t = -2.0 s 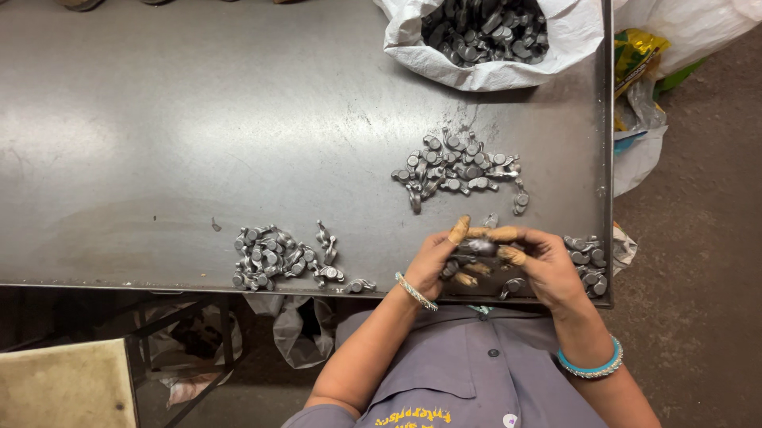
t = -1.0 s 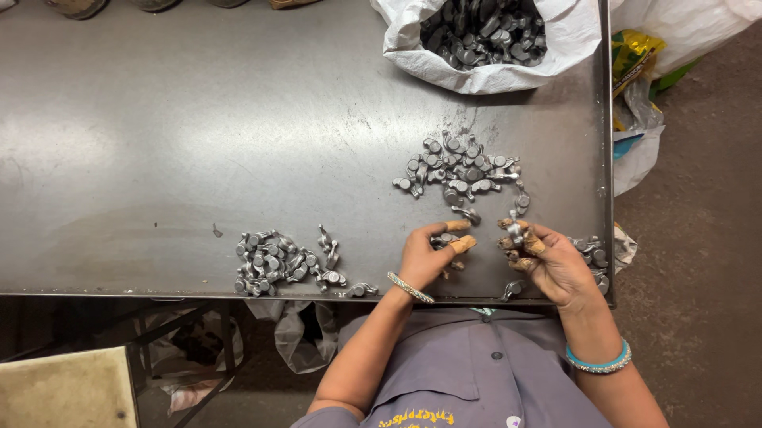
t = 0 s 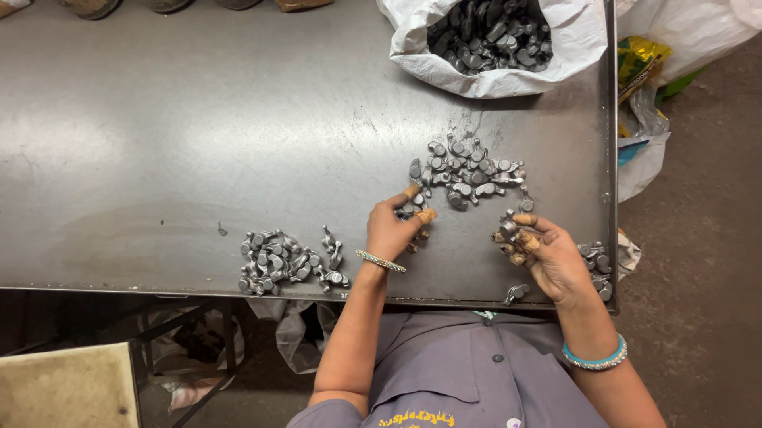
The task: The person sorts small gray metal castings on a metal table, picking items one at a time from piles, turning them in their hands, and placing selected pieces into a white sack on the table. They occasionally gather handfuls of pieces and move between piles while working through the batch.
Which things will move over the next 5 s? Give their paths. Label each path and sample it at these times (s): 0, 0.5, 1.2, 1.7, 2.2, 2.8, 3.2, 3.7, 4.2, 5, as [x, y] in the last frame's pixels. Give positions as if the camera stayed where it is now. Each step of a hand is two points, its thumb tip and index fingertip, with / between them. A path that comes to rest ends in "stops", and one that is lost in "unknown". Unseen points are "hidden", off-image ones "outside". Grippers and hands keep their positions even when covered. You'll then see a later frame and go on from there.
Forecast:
handful of gray metal castings: [411, 221] [449, 256] [410, 217] [419, 235] [404, 238] [496, 56] hidden hidden hidden hidden
small gray metal casting: hidden hidden hidden hidden hidden [464, 242] [504, 223] hidden hidden hidden
left hand: [431, 215]/[417, 188] [445, 224]/[465, 224] [423, 205]/[416, 179] [430, 218]/[437, 208] [391, 201]/[418, 206] [491, 40]/[497, 33] [459, 214]/[459, 201] [458, 214]/[470, 222] [446, 222]/[435, 168] [485, 249]/[482, 242]
right hand: [522, 234]/[516, 221] [481, 221]/[472, 205] [509, 232]/[502, 214] [503, 235]/[490, 218] [473, 243]/[448, 228] [470, 254]/[474, 236] [518, 228]/[505, 218] [489, 225]/[489, 198] [467, 227]/[469, 210] [525, 245]/[513, 229]

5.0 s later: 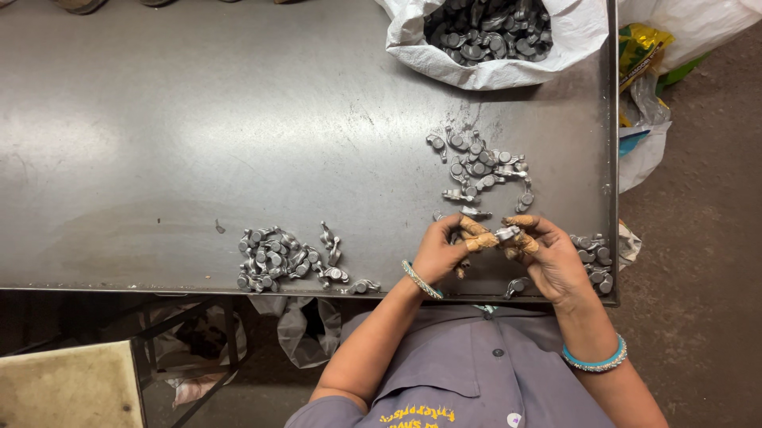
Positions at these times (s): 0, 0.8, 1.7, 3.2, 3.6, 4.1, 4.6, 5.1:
handful of gray metal castings: [456, 240] [424, 229] [414, 236] [349, 257] [394, 250] [455, 266] [436, 253] [451, 257]
small gray metal casting: hidden hidden hidden [472, 216] [491, 214] [478, 238] hidden hidden
small gray metal casting: hidden hidden hidden hidden hidden hidden [483, 212] [507, 221]
left hand: [485, 242]/[482, 236] [448, 219]/[443, 209] [413, 203]/[432, 217] [316, 239]/[340, 237] [363, 222]/[389, 223] [441, 222]/[472, 232] [423, 215]/[452, 227] [442, 222]/[468, 232]
right hand: [525, 238]/[513, 222] [478, 199]/[469, 186] [478, 223]/[463, 204] [466, 227]/[471, 199] [499, 210]/[491, 197] [496, 221]/[488, 211] [484, 225]/[489, 206] [518, 222]/[500, 214]

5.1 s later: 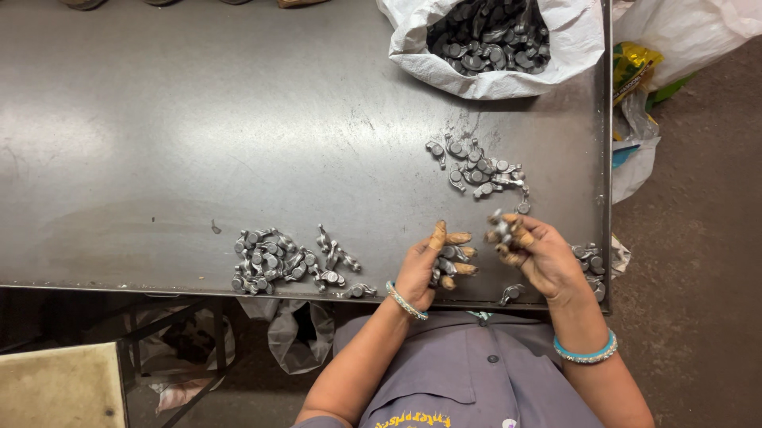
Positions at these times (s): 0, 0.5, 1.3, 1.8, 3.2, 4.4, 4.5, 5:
handful of gray metal castings: [446, 263] [477, 113] hidden hidden hidden hidden hidden hidden
small gray metal casting: hidden hidden [496, 226] [516, 234] hidden hidden hidden hidden
left hand: [438, 228]/[464, 239] [463, 90]/[472, 79] [464, 208]/[468, 168] [476, 234]/[469, 216] [453, 228]/[449, 228] [425, 239]/[408, 235] [439, 244]/[422, 235] [459, 244]/[455, 228]
right hand: [513, 229]/[496, 221] [469, 213]/[477, 189] [501, 237]/[512, 218] [525, 238]/[508, 227] [485, 242]/[487, 210] [447, 202]/[440, 190] [455, 207]/[448, 197] [498, 234]/[497, 219]

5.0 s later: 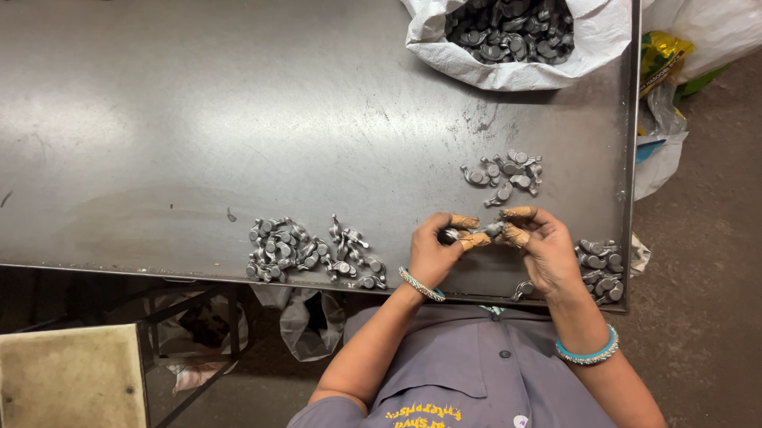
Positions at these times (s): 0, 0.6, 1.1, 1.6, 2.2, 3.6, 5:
handful of gray metal castings: [449, 235] [459, 230] [469, 231] [479, 233] [453, 242] [475, 247] hidden
left hand: [472, 238]/[469, 222] [480, 207]/[482, 198] [499, 188]/[491, 162] [493, 221]/[491, 216] [455, 210]/[470, 224] [468, 206]/[491, 223] [493, 230]/[496, 219]
right hand: [512, 229]/[512, 214] [508, 211]/[492, 190] [550, 240]/[543, 224] [543, 242]/[532, 226] [524, 219]/[524, 199] [513, 220]/[501, 215] [532, 225]/[529, 212]

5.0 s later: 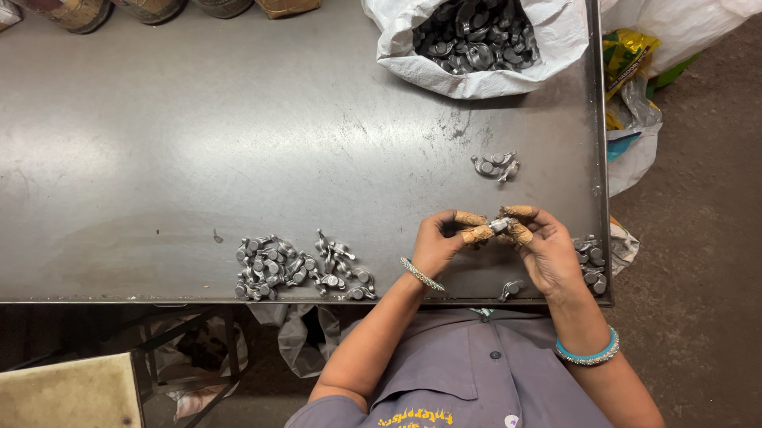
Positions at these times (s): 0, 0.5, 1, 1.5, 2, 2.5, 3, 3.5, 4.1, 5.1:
small gray metal casting: [499, 225] [447, 211] hidden hidden hidden hidden hidden hidden hidden hidden
small gray metal casting: hidden hidden [500, 156] [500, 156] [490, 164] [529, 215] [519, 232] [505, 223] hidden hidden
small gray metal casting: [483, 166] [483, 166] [483, 166] [483, 166] [479, 185] [478, 210] [478, 210] [478, 210] [481, 210] [479, 184]
left hand: [478, 232]/[480, 222] [465, 204]/[468, 202] [328, 235]/[326, 225] [443, 259]/[419, 232] [441, 257]/[421, 237] [439, 258]/[425, 240] [441, 258]/[428, 240] [438, 259]/[426, 239] [432, 260]/[419, 235] [291, 282]/[225, 239]
right hand: [517, 225]/[512, 213] [514, 189]/[511, 164] [497, 211]/[500, 194] [512, 211]/[498, 205] [485, 178]/[489, 149] [543, 215]/[540, 198] [532, 229]/[513, 212] [513, 222]/[496, 210] [487, 218]/[491, 199] [497, 177]/[478, 178]

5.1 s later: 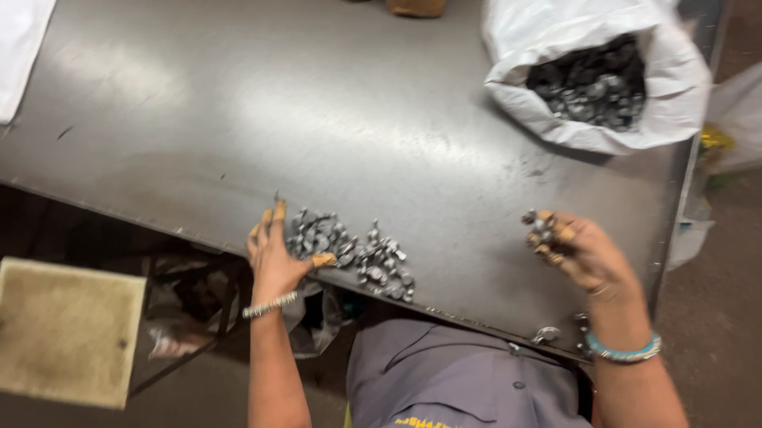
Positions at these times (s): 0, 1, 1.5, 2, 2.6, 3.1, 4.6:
pile of gray metal castings: [350, 252] [357, 251] [402, 237] [421, 195] [390, 205] [329, 236] hidden
small gray metal casting: [539, 226] [521, 180] hidden hidden hidden hidden hidden
left hand: [325, 262]/[279, 203] [327, 265]/[305, 202] [398, 249]/[363, 197] [424, 195]/[406, 165] [378, 160]/[391, 141] [314, 211]/[334, 192] [253, 261]/[232, 265]
right hand: [556, 224]/[533, 220] [527, 171]/[524, 152] [421, 273]/[424, 207] [427, 221]/[426, 174] [408, 213]/[389, 201] [382, 229]/[371, 213] [443, 171]/[451, 135]

